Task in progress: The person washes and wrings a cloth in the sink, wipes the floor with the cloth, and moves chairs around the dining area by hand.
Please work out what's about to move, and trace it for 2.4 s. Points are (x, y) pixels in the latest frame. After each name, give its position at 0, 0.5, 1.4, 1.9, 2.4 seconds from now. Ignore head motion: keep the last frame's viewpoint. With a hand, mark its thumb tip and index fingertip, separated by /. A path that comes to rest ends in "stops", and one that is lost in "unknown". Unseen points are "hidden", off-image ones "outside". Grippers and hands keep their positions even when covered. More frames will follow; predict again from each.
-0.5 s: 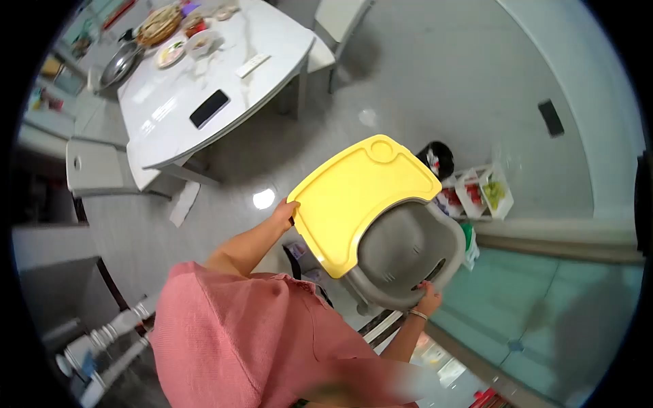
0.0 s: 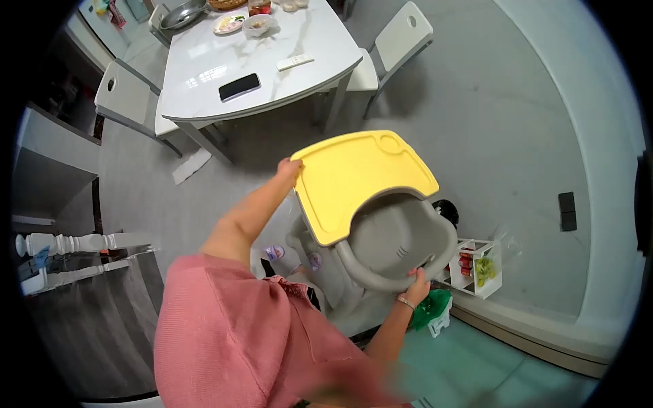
gray high chair with yellow tray: (371, 206) (378, 190) (381, 206) (371, 197) (371, 197)
left hand: (301, 163)/(300, 160) (313, 158)/(308, 153) (266, 259)/(264, 254) (154, 255)/(155, 251) (129, 251)/(132, 249)
right hand: (422, 269)/(420, 269) (420, 248)/(418, 246) (412, 264)/(413, 277) (273, 264)/(281, 267) (198, 189)/(205, 186)

